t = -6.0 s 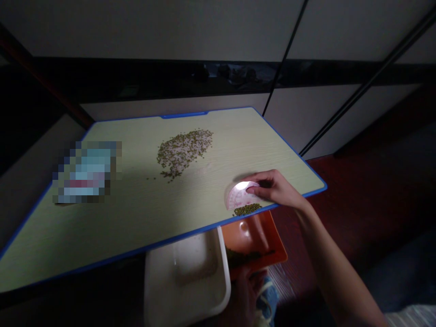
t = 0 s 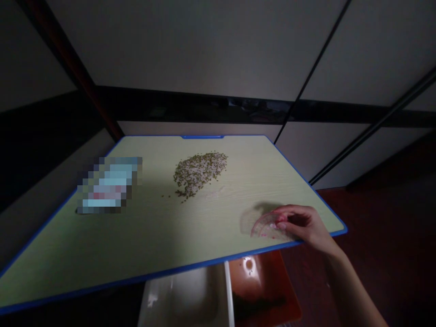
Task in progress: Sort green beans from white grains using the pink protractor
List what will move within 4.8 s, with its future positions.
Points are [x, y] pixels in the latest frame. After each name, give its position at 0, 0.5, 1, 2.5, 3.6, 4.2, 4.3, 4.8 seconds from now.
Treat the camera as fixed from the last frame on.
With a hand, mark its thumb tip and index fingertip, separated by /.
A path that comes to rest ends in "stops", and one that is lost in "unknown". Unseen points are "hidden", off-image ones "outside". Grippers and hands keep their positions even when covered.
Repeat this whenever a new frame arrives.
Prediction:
pink protractor: [270, 227] [268, 223] [261, 191] [214, 195] [209, 193] [206, 196] [205, 197] [192, 219]
small batch of white grains: [213, 193] [213, 193] [213, 193] [213, 193] [213, 193] [205, 205] [205, 208] [192, 232]
right hand: [275, 225]/[272, 215] [275, 223]/[272, 212] [262, 190]/[267, 186] [219, 192]/[223, 190] [209, 191]/[213, 189] [207, 194]/[211, 190] [207, 196]/[210, 192] [193, 216]/[194, 213]

